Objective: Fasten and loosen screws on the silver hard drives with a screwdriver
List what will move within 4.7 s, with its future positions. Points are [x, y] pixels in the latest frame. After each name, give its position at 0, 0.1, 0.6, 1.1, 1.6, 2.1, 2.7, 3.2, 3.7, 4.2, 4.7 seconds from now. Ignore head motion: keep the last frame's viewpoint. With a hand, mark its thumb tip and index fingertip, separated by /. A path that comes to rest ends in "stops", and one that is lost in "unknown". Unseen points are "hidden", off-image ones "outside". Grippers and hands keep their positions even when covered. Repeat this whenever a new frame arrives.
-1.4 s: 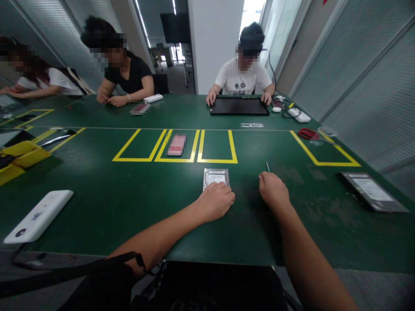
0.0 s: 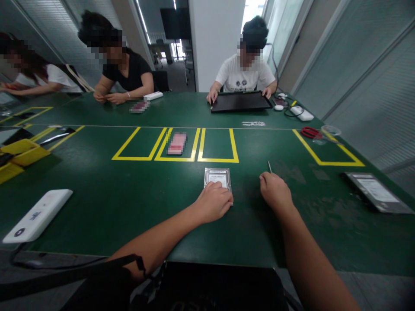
black and yellow screwdriver: [271, 174] [271, 174] [271, 174] [271, 174] [271, 174] [271, 175] [268, 172] [250, 186] stops
right hand: [262, 177]/[261, 181] [262, 177]/[262, 181] [262, 177]/[262, 181] [262, 177]/[262, 181] [262, 178]/[264, 179] [268, 180]/[275, 179] [272, 170]/[274, 163] [253, 181]/[251, 177] stops

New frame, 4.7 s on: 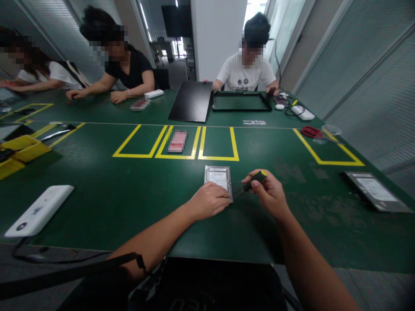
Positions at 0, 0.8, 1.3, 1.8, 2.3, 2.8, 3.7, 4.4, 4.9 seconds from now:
black and yellow screwdriver: [249, 185] [246, 189] [245, 192] [246, 191] [241, 189] [239, 189] [236, 189] [241, 190] [240, 190]
right hand: [252, 181]/[250, 175] [246, 194]/[250, 176] [249, 192]/[247, 183] [249, 190]/[250, 182] [247, 189]/[244, 180] [244, 188]/[243, 180] [241, 185]/[238, 178] [249, 183]/[247, 177] [248, 182]/[246, 176]

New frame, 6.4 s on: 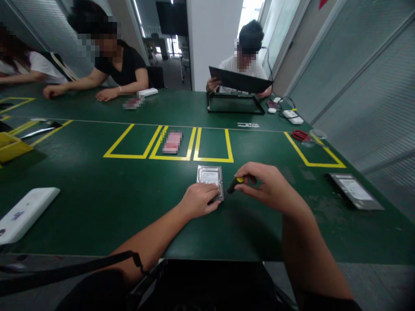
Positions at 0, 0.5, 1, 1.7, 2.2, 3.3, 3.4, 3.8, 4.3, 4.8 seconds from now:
right hand: [237, 186]/[238, 181] [237, 189]/[238, 184] [237, 190]/[238, 186] [238, 187]/[240, 187] [239, 187]/[238, 186] [236, 186]/[236, 184] [235, 186]/[236, 183] [239, 186]/[236, 185] [240, 183]/[230, 183] [232, 185]/[230, 184]

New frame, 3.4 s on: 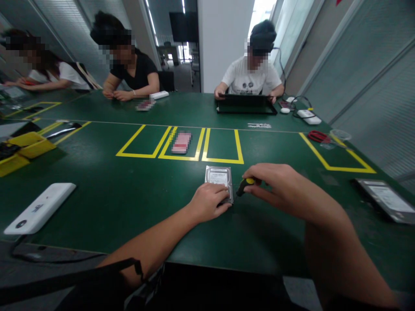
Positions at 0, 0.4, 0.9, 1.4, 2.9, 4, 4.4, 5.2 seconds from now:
right hand: [248, 188]/[249, 185] [252, 188]/[248, 187] [254, 185]/[242, 185] [245, 186]/[243, 185] [251, 184]/[244, 182] [253, 184]/[244, 185] [253, 183]/[243, 181] [252, 184]/[240, 185]

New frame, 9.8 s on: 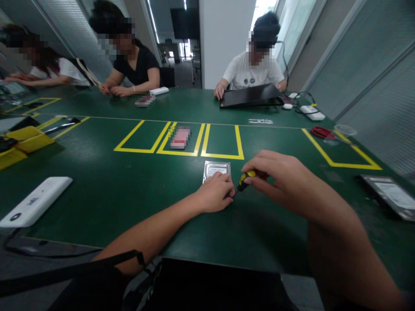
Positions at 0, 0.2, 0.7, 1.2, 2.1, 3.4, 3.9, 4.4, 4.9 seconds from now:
black and yellow screwdriver: [242, 185] [242, 185] [241, 184] [242, 184] [241, 185] [242, 185] [255, 173] [258, 173] [260, 174]
left hand: [232, 199]/[231, 197] [232, 200]/[230, 196] [233, 200]/[231, 195] [232, 200]/[231, 194] [233, 200]/[230, 196] [230, 201]/[231, 195] [217, 192]/[217, 190] [200, 176]/[203, 177] [200, 175]/[201, 176]
right hand: [249, 176]/[243, 175] [248, 175]/[243, 176] [250, 176]/[244, 177] [249, 178]/[245, 179] [250, 181]/[246, 182] [250, 182]/[241, 179] [264, 174]/[259, 170] [255, 166]/[251, 164] [265, 183]/[261, 180]

